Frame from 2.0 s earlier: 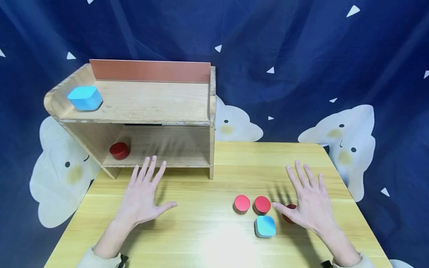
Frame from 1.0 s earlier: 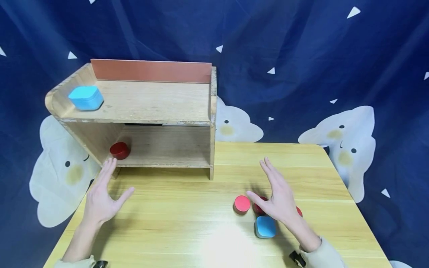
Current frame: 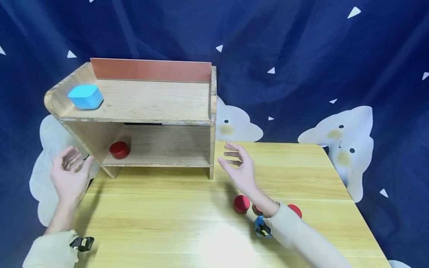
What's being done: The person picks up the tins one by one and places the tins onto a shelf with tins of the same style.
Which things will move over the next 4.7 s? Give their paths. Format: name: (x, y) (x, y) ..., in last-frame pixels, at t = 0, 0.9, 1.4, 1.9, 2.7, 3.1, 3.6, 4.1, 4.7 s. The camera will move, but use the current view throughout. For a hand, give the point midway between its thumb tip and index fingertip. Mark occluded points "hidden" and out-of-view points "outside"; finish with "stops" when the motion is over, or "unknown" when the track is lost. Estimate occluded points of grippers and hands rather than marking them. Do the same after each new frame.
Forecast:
wooden two-tier shelf: (144, 118) (144, 118) (144, 119) (144, 119) (150, 119) (156, 120) (168, 120) (176, 120) (187, 121)
left hand: (80, 153) (85, 147) (85, 145) (85, 146) (92, 146) (97, 148) (108, 148) (117, 148) (127, 150)
right hand: (221, 151) (210, 141) (209, 139) (210, 139) (217, 139) (223, 140) (233, 140) (242, 141) (253, 142)

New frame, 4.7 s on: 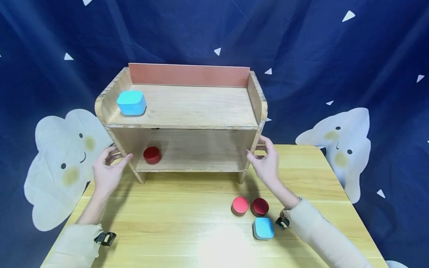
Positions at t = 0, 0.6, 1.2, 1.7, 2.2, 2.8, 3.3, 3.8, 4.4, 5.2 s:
wooden two-tier shelf: (185, 124) (200, 124) (214, 124) (224, 124) (231, 123) (235, 122) stops
left hand: (124, 152) (137, 153) (150, 153) (159, 152) (166, 150) stops
right hand: (250, 144) (264, 146) (276, 146) (284, 145) (289, 144) (293, 145) (297, 155) (297, 175) (294, 207) (291, 220)

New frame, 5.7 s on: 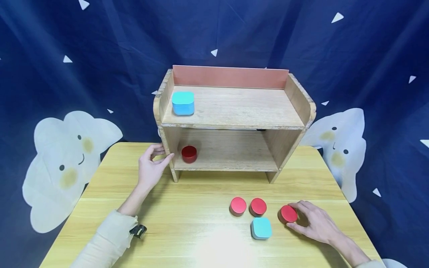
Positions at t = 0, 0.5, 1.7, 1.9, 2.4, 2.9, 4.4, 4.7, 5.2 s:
round red tin: (288, 214) (287, 210) (269, 184) (263, 180) (243, 174) (225, 165) (207, 157) stops
right hand: (288, 218) (287, 213) (269, 186) (263, 183) (242, 176) (224, 167) (207, 159) (206, 158) (207, 155)

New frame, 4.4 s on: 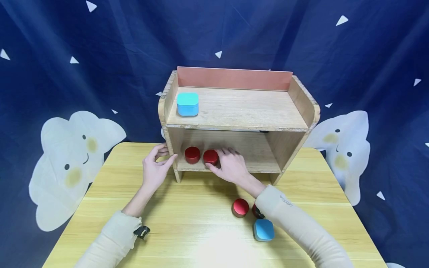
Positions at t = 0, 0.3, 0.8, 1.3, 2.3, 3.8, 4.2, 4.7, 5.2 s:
right hand: (210, 160) (209, 159) (210, 155) (219, 159) (248, 183) (265, 209) (263, 210) (261, 209) (258, 206)

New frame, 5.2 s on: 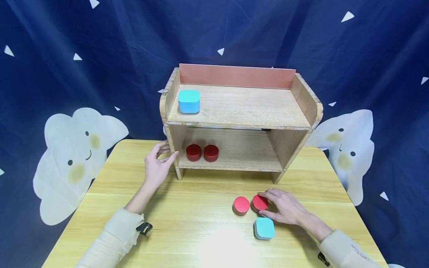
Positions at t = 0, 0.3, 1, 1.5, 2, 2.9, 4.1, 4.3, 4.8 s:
round red tin: (260, 204) (259, 203) (259, 200) (256, 196) (252, 188) (242, 170) (231, 159) (230, 158) (228, 155)
right hand: (258, 205) (257, 205) (257, 201) (254, 197) (250, 188) (240, 172) (229, 160) (228, 158) (227, 156)

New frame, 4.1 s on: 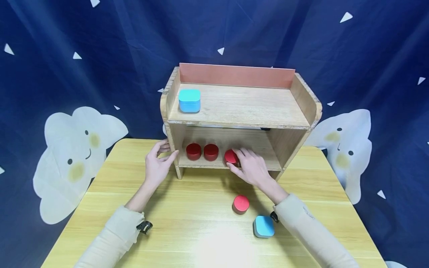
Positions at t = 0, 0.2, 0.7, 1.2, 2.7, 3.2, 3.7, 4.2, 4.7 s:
right hand: (229, 159) (228, 157) (226, 155) (227, 154) (243, 177) (242, 190) (239, 200) (238, 203) (237, 204)

